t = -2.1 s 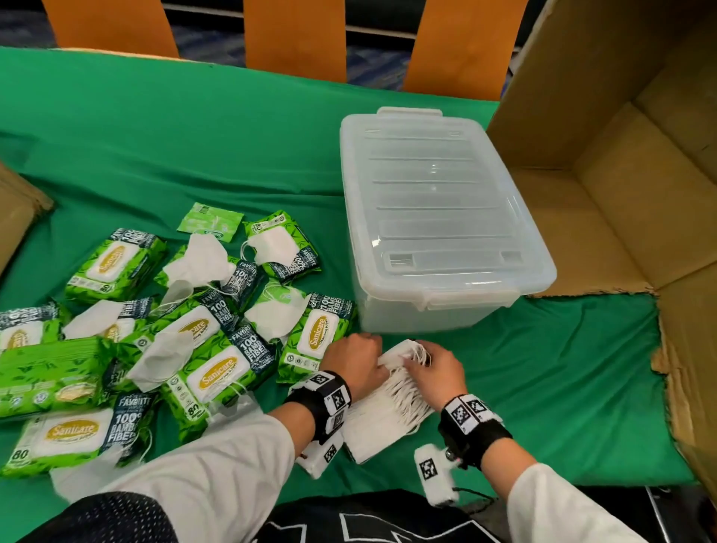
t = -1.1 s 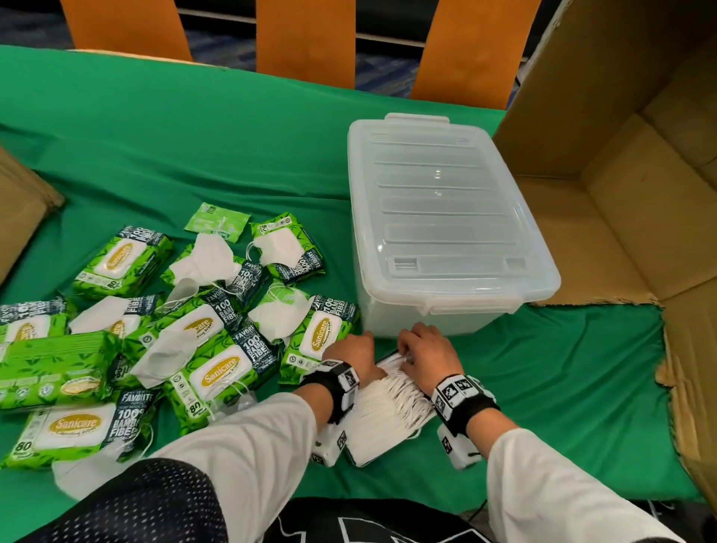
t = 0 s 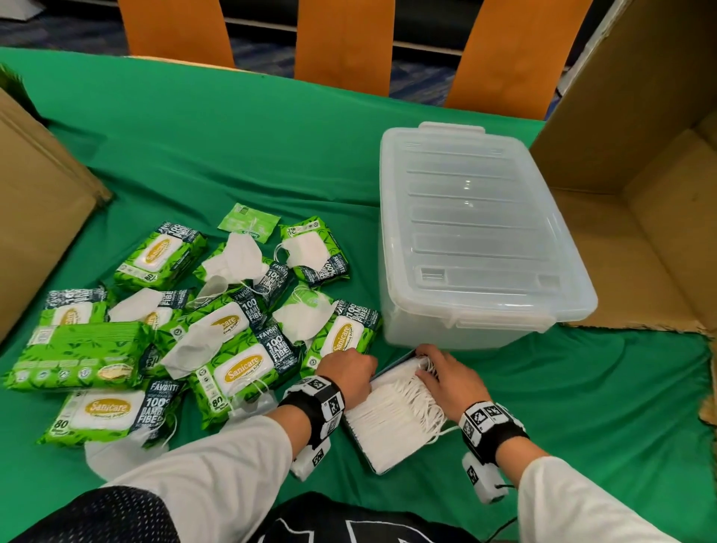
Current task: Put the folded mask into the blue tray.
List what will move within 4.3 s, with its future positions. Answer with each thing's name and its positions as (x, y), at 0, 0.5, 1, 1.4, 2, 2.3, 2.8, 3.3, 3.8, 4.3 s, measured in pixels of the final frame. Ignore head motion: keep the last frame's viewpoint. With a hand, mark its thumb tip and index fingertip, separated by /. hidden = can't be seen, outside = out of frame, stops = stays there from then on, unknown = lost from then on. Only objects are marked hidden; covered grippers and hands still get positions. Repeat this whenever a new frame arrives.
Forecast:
blue tray: (399, 412) (399, 413) (400, 413) (399, 412) (398, 411) (400, 415) (435, 392) (442, 385) stops
stack of white masks: (397, 414) (396, 418) (397, 417) (397, 417) (396, 415) (398, 418) (428, 392) (432, 386) (424, 383) (424, 383)
left hand: (359, 378)/(361, 374) (366, 385)/(362, 378) (362, 385)/(363, 379) (360, 384)/(362, 379) (361, 385)/(359, 381) (374, 374)/(374, 377) (403, 343)/(405, 346) (391, 392)/(383, 378) (311, 405)/(321, 401) (136, 408)/(136, 404)
right hand: (417, 369)/(417, 354) (419, 362)/(421, 355) (428, 367)/(426, 356) (423, 370)/(425, 364) (421, 366)/(424, 367) (435, 374)/(440, 383) (482, 388)/(480, 378) (488, 392)/(486, 382) (425, 385)/(427, 366) (270, 428)/(257, 424)

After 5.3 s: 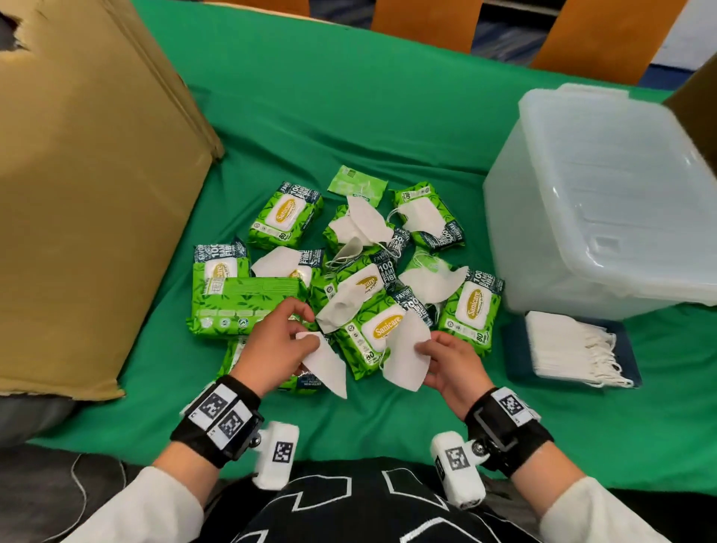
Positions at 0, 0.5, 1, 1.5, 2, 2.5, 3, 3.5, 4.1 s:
white folded mask: (325, 363) (353, 339) (384, 358) (387, 345) (390, 348) (394, 347) (390, 344) (390, 340) (389, 335)
white folded mask: (407, 352) (410, 336) (404, 311) hidden hidden hidden hidden hidden hidden
left hand: (315, 340)/(314, 325) (347, 327)/(356, 318) (386, 337)/(383, 326) (388, 325)/(378, 300) (393, 324)/(380, 301) (381, 321)/(381, 319) (380, 317)/(380, 318) (377, 350)/(364, 345) (356, 338)/(352, 332)
right hand: (414, 348)/(421, 344) (421, 333)/(421, 325) (408, 333)/(407, 326) (412, 329)/(399, 330) (403, 335)/(392, 334) (407, 335)/(398, 335) (409, 335)/(409, 338) (414, 331)/(416, 330) (411, 326)/(414, 324)

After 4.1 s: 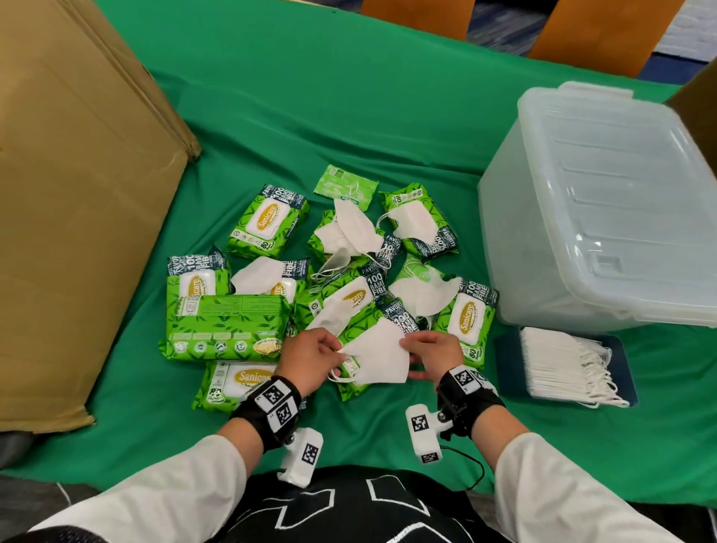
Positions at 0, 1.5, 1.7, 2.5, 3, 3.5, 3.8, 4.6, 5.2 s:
white folded mask: (330, 317) (346, 303) (351, 318) (391, 360) (389, 367) (386, 365) (383, 363) (383, 372) (384, 369)
white folded mask: (427, 294) (460, 314) (451, 323) hidden hidden hidden hidden hidden hidden
left hand: (343, 358)/(339, 352) (332, 293)/(345, 294) (351, 315)/(353, 313) (387, 351)/(382, 342) (391, 358)/(380, 327) (393, 358)/(377, 326) (390, 358)/(377, 326) (384, 367)/(373, 353) (344, 379)/(335, 377)
right hand: (401, 343)/(404, 342) (447, 300)/(450, 289) (442, 308)/(448, 286) (416, 324)/(402, 330) (414, 334)/(403, 338) (410, 334)/(396, 337) (408, 334)/(394, 338) (397, 350)/(385, 347) (415, 363)/(414, 360)

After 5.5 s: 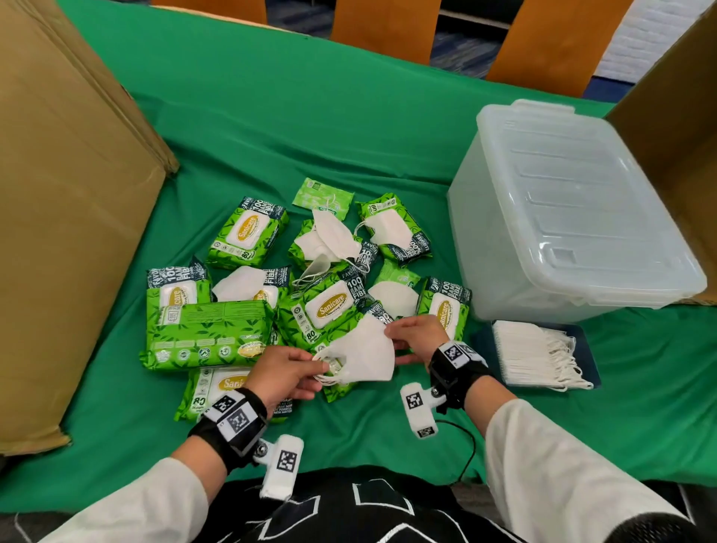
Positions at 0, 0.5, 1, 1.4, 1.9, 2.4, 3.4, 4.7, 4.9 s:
white folded mask: (316, 268) (316, 268) (316, 268) (316, 268) (316, 268) (316, 268) (293, 259) (445, 329) (454, 317)
white folded mask: (393, 298) (393, 298) (393, 298) (393, 298) (393, 298) (387, 296) (408, 268) (455, 328) (468, 320)
left hand: (328, 368)/(315, 366) (332, 365)/(318, 360) (331, 368)/(317, 362) (329, 370)/(317, 369) (327, 364)/(325, 364) (306, 281)/(306, 282) (287, 259)/(288, 262) (438, 330)/(448, 319) (443, 320)/(463, 295)
right hand: (385, 332)/(386, 332) (382, 334)/(385, 334) (382, 335)/(385, 334) (382, 336)/(385, 334) (366, 360)/(358, 344) (398, 296)/(393, 290) (409, 257)/(412, 258) (469, 316)/(473, 316) (485, 306)/(485, 306)

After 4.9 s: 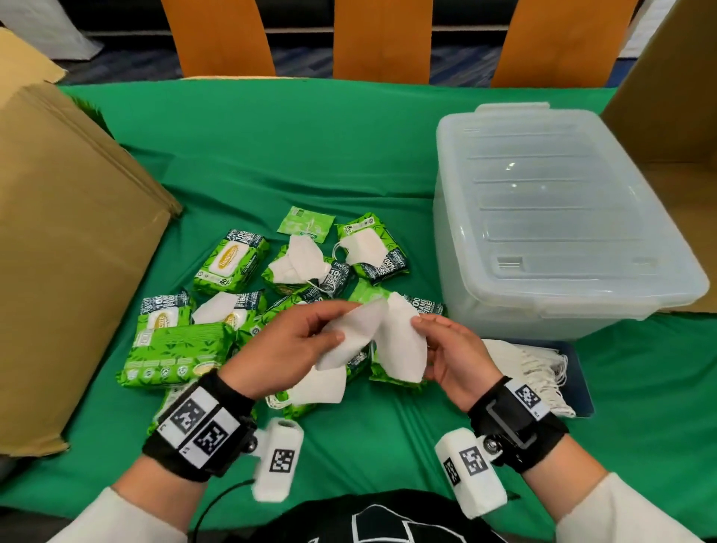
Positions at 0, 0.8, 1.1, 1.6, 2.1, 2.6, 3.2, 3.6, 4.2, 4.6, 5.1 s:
white folded mask: (350, 335) (391, 360) (392, 358) (381, 354) (379, 358) (378, 362) (363, 391) (315, 386) (316, 373) stops
left hand: (343, 337)/(364, 312) (391, 335)/(374, 312) (389, 333)/(365, 311) (363, 348)/(357, 348) (362, 355)/(349, 351) (359, 358)/(347, 358) (342, 415)/(328, 403) (270, 398)/(265, 393) (274, 381)/(264, 376) (273, 381)/(264, 378) (278, 379)/(272, 381)
right hand: (411, 323)/(411, 323) (404, 329)/(396, 328) (402, 325)/(386, 327) (386, 340)/(388, 329) (390, 339)/(387, 338) (391, 342)/(391, 342) (378, 372)/(378, 371) (342, 383)/(344, 378) (337, 367)/(344, 366) (337, 369)/(345, 366) (318, 370)/(320, 359)

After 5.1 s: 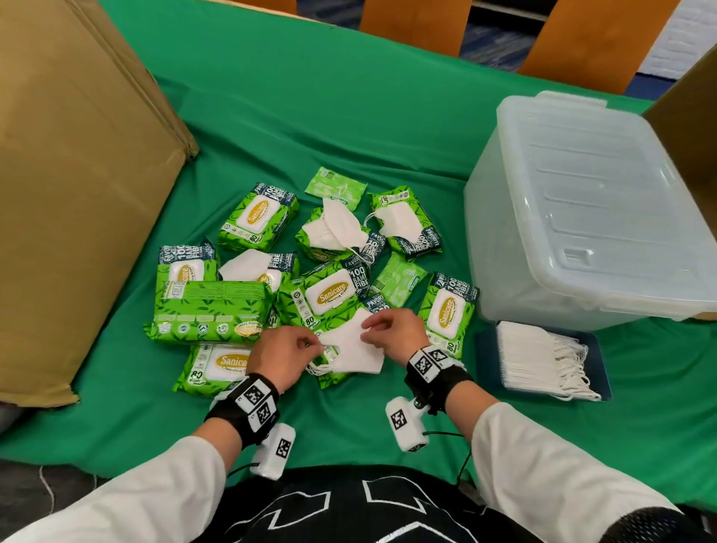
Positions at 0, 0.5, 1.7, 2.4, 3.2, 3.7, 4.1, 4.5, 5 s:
white folded mask: (245, 265) (245, 265) (268, 249) (300, 286) (352, 349) (359, 356) (360, 357) (359, 353) (362, 350)
white folded mask: (400, 221) (400, 221) (396, 222) (377, 278) (384, 318) hidden hidden hidden hidden
left hand: (322, 345)/(316, 347) (316, 344)/(314, 349) (270, 250)/(276, 247) (282, 278)/(286, 271) (343, 326)/(344, 320) (358, 334)/(346, 307) (360, 336)/(353, 315) (355, 329)/(347, 314) (356, 326)/(348, 314)
right hand: (362, 339)/(364, 329) (362, 348)/(356, 329) (398, 255)/(400, 226) (386, 273)/(389, 264) (387, 318)/(389, 326) (377, 334)/(375, 331) (374, 331)/(371, 331) (373, 327)/(373, 327) (369, 335)/(370, 326)

